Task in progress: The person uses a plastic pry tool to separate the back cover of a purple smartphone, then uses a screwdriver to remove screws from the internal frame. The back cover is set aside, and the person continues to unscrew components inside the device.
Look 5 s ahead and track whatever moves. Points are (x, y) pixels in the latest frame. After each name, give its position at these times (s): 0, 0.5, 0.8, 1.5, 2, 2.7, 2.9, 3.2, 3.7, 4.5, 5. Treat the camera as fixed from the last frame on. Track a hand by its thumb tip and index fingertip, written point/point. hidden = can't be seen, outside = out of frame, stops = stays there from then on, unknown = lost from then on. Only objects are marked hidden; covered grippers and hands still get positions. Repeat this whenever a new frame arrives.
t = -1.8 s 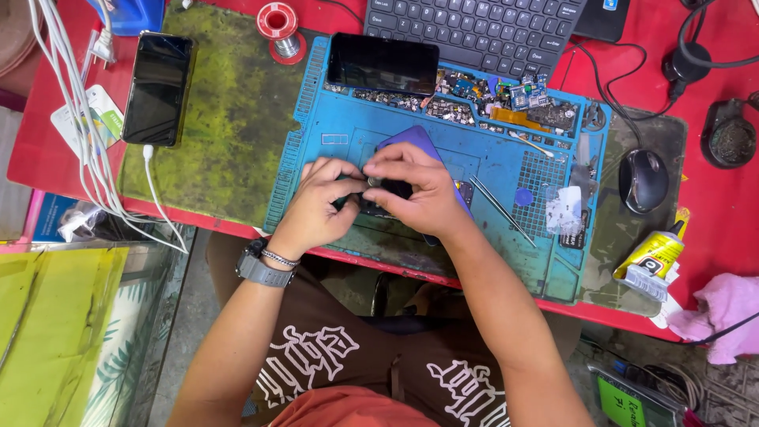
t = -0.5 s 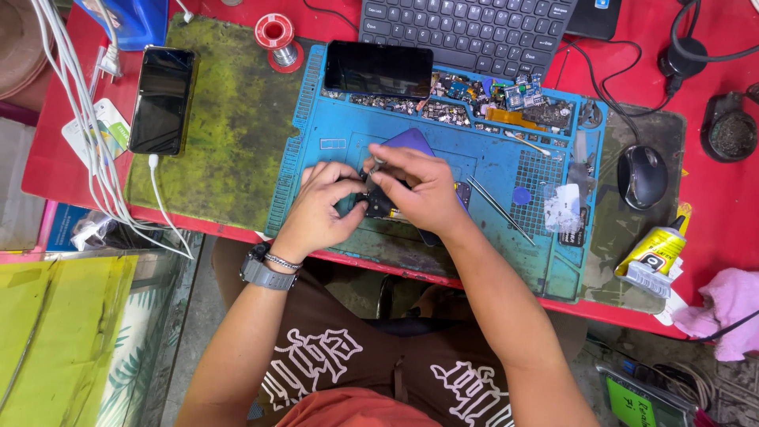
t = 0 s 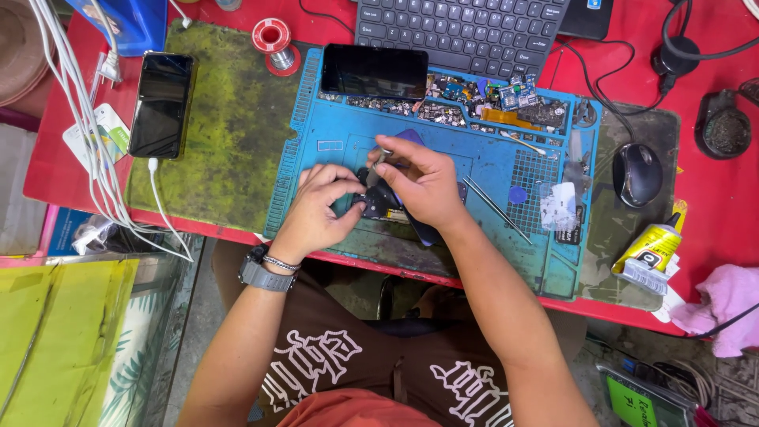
small metal screwdriver: (377, 165) (376, 167) (377, 166) (381, 163) (404, 140) (391, 166) (390, 166) (387, 170) (381, 174) stops
left hand: (363, 206)/(363, 194) (363, 207)/(363, 195) (363, 208)/(363, 196) (362, 199)/(362, 196) (350, 145)/(356, 139) (372, 214)/(378, 194) (371, 214)/(378, 195) (372, 215)/(379, 196) (366, 202)/(359, 167) (376, 216)/(380, 186) (377, 215)/(383, 193)
right hand: (378, 168)/(380, 139) (375, 170)/(376, 142) (377, 169)/(378, 141) (383, 163)/(387, 133) (403, 138)/(413, 107) (387, 165)/(387, 135) (388, 167)/(384, 143) (385, 173)/(384, 153) (380, 178)/(381, 166) (381, 177)/(382, 163) (381, 172)/(382, 157)

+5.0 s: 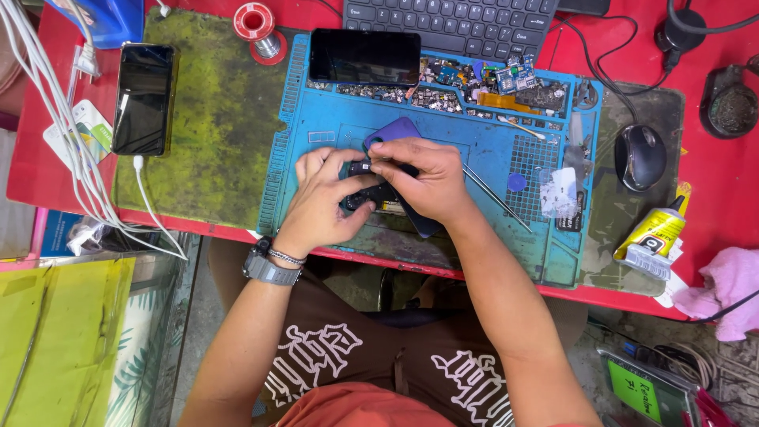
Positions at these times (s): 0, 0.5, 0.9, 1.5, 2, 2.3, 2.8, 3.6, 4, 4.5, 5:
small metal screwdriver: (371, 164) (373, 164) (368, 168) (383, 168) (383, 167) (389, 157) (388, 158) (394, 146) (407, 131) (386, 160) (375, 177)
left hand: (372, 207)/(378, 185) (372, 208)/(376, 186) (370, 209)/(378, 184) (372, 209)/(380, 178) (372, 209)/(377, 175) (372, 208)/(373, 176) (372, 204)/(371, 178) (363, 179)/(363, 176) (340, 141)/(347, 135) (368, 224)/(374, 194) (369, 221)/(370, 205)
right hand: (374, 163)/(375, 148) (374, 166)/(369, 156) (370, 177)/(370, 163) (385, 162)/(371, 153) (380, 169)/(373, 153) (389, 160)/(384, 132) (388, 160)/(385, 131) (396, 145)/(403, 110) (407, 130)/(417, 93) (384, 160)/(383, 125) (374, 181)/(366, 154)

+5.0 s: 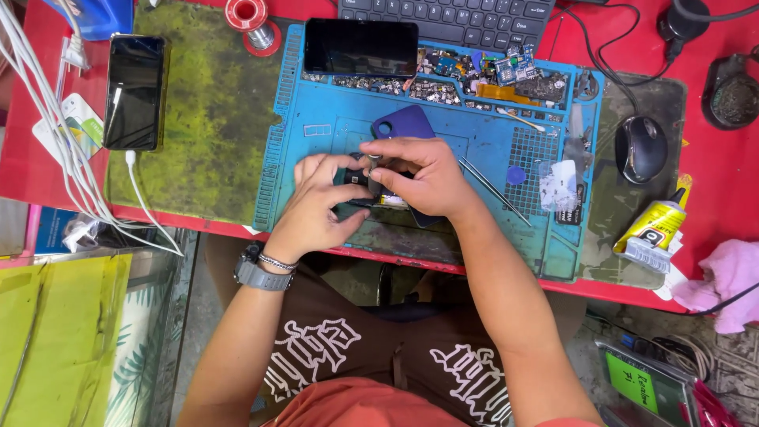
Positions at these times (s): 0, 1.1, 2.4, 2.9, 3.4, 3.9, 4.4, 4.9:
small metal screwdriver: (374, 170) (352, 186) (347, 200) (348, 199) (346, 200) (349, 199) (355, 189) (379, 157)
left hand: (368, 215)/(368, 199) (350, 211)/(350, 200) (350, 214)/(350, 203) (351, 212)/(348, 203) (352, 212)/(348, 202) (352, 212)/(349, 199) (357, 212)/(353, 199) (362, 204)/(359, 206)
right hand: (372, 174)/(363, 147) (356, 189)/(348, 175) (347, 202)/(344, 196) (347, 203)/(344, 195) (349, 202)/(345, 194) (347, 206)/(344, 192) (352, 194)/(343, 178) (382, 159)/(381, 127)

